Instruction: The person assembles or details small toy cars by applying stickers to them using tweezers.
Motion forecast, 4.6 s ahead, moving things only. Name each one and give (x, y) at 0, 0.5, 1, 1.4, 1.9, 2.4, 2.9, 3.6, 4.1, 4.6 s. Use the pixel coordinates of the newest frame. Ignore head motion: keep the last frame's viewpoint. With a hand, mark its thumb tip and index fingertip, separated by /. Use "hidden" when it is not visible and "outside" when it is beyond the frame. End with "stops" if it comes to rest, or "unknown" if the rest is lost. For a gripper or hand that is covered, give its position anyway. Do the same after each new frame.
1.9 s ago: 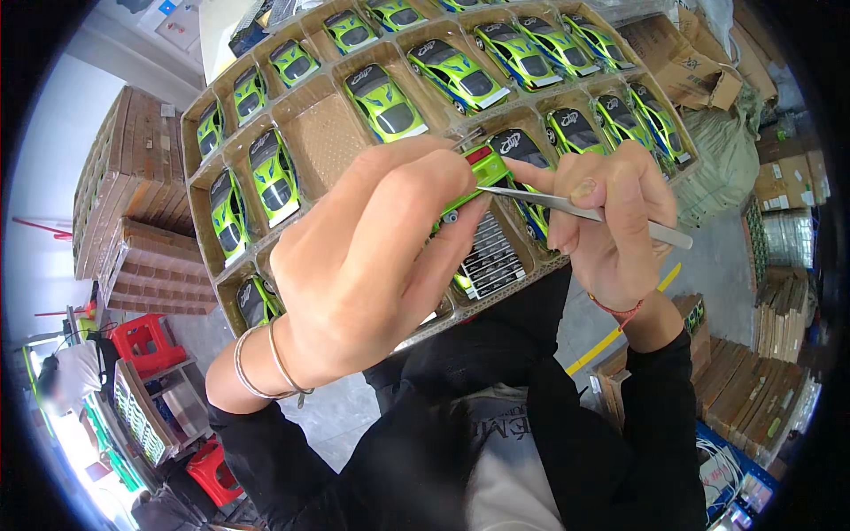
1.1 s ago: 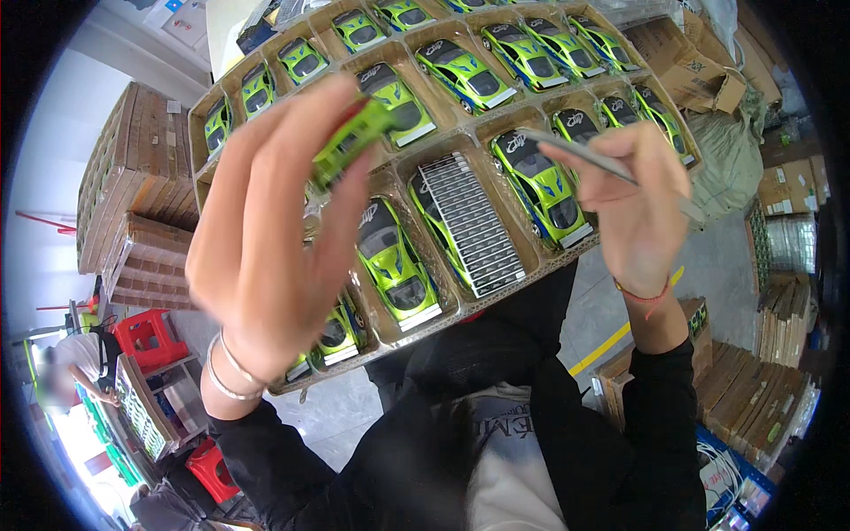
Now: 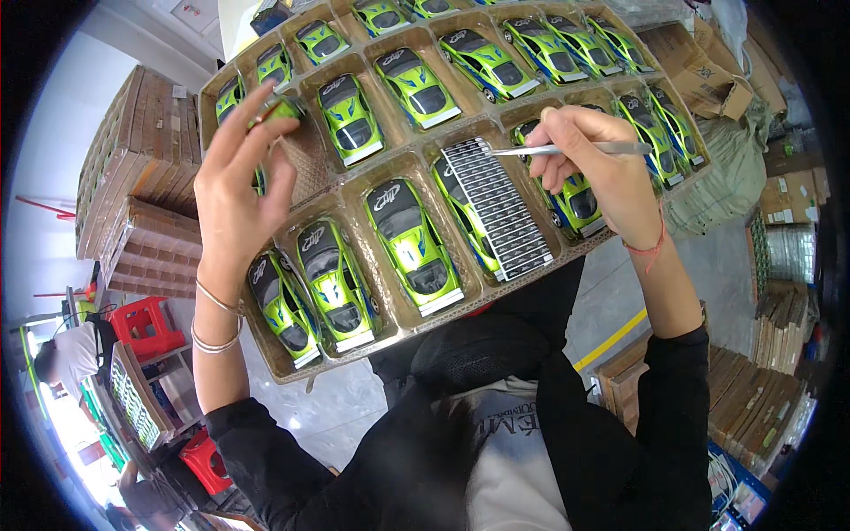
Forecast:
metal tweezers: (571, 149) (570, 135) (572, 138) (609, 165) (607, 169) (606, 167) (605, 172) (610, 166) (603, 148) (575, 147)
green toy car: (275, 113) (467, 88) (472, 100) (497, 154) (495, 156) (494, 152) (493, 151) (510, 143) (280, 142) (290, 157)
left hand: (278, 144)/(295, 121) (448, 109)/(474, 48) (458, 121)/(474, 65) (481, 179)/(483, 111) (483, 181)/(485, 113) (480, 175)/(481, 107) (484, 174)/(482, 105) (487, 176)/(488, 147) (285, 178)/(257, 122) (243, 223)/(252, 194)
right hand: (553, 113)/(531, 147) (544, 96)/(535, 140) (548, 104)/(536, 139) (669, 118)/(624, 161) (661, 126)/(611, 165) (665, 133)/(613, 166) (666, 140)/(612, 170) (667, 123)/(615, 163) (639, 106)/(564, 133) (549, 126)/(539, 147)

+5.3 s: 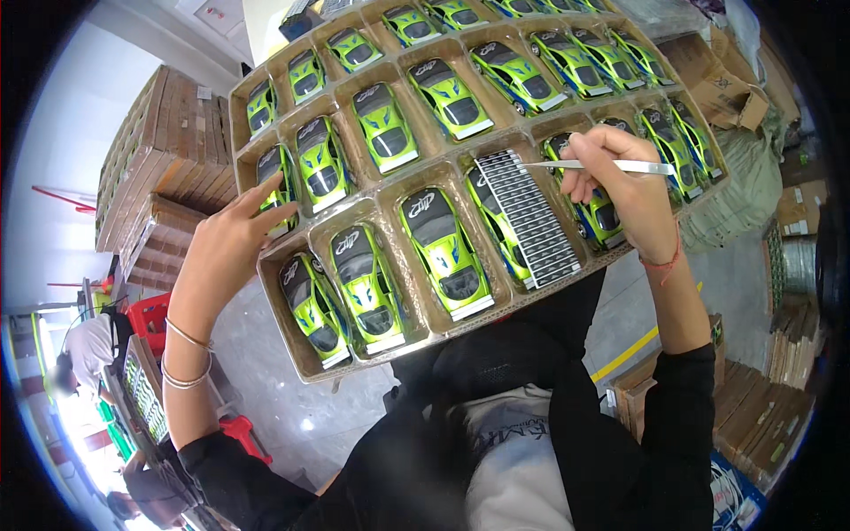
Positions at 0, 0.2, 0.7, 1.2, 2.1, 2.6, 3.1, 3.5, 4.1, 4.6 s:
metal tweezers: (598, 165) (602, 166) (602, 164) (613, 168) (635, 207) (634, 203) (637, 200) (639, 197) (603, 177) (599, 167)
green toy car: (276, 186) (272, 177) (283, 153) (501, 129) (527, 193) (527, 191) (527, 192) (532, 177) (262, 207) (276, 195)
left hand: (264, 237)/(288, 209) (253, 201)/(261, 172) (280, 156)/(244, 136) (517, 145)/(496, 106) (540, 214)/(534, 148) (538, 213)/(533, 146) (545, 211)/(537, 154) (536, 210)/(536, 185) (269, 205)/(254, 179) (258, 134)/(261, 118)
right hand: (578, 144)/(569, 163) (582, 143)/(573, 166) (578, 140)/(573, 170) (597, 139)/(585, 169) (678, 186)/(643, 206) (671, 180)/(635, 203) (675, 175)/(639, 200) (670, 168)/(638, 197) (619, 144)/(591, 169) (589, 135)/(569, 162)

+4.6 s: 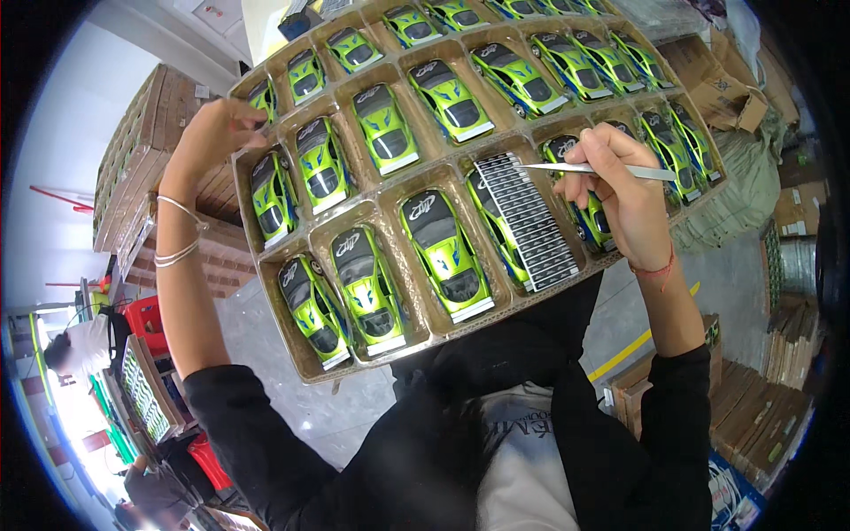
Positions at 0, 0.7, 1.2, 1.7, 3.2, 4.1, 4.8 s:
metal tweezers: (599, 169) (596, 170) (607, 161) (607, 170) (647, 206) (648, 208) (613, 162)
green toy car: (262, 100) (261, 103) (264, 84) (533, 139) (567, 201) (565, 202) (258, 76)
left hand: (252, 135)/(255, 118) (265, 113)/(268, 83) (262, 84)/(249, 65) (490, 146)/(475, 69) (553, 225)/(568, 156) (557, 224)/(562, 180) (248, 96)/(246, 65)
right hand: (589, 137)/(569, 163) (590, 139)/(568, 162) (580, 134)/(573, 164) (580, 145)/(578, 177) (689, 180)/(660, 204) (689, 183)/(656, 205) (626, 127)/(598, 152)

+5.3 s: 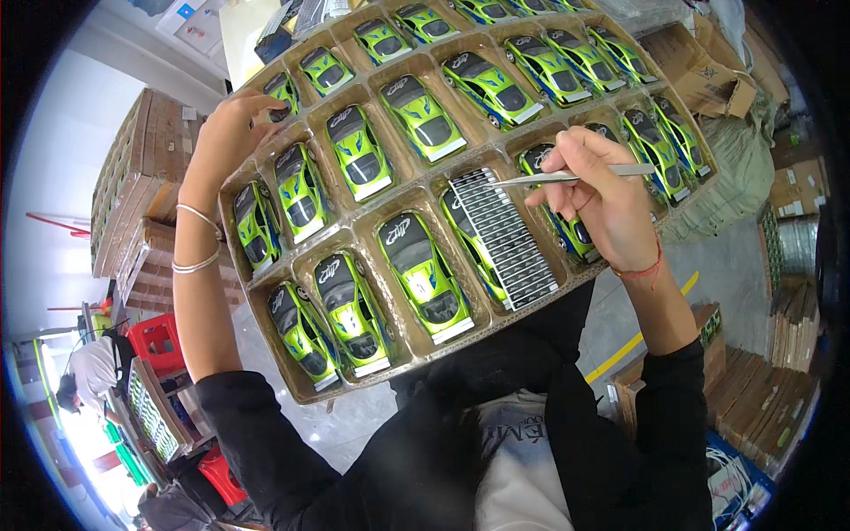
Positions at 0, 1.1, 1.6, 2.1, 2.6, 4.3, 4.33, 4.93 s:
metal tweezers: (574, 175) (594, 187) (594, 195) (606, 208) (623, 223) (636, 142) (638, 145) (588, 179)
green toy car: (280, 96) (263, 65) (501, 181) (491, 184) (515, 223) (392, 154) (347, 138) (319, 112)
left hand: (272, 124)/(279, 107) (274, 76)/(269, 46) (467, 205)/(484, 117) (489, 202)/(471, 123) (512, 249)/(517, 178) (381, 192)/(355, 154) (344, 167)/(312, 120) (332, 71)/(327, 59)
right hand: (573, 137)/(554, 170) (573, 163)/(565, 193) (563, 171)/(559, 198) (616, 179)/(590, 202) (662, 194)/(626, 220) (676, 131)/(640, 152) (676, 127)/(640, 146) (593, 147)/(567, 172)

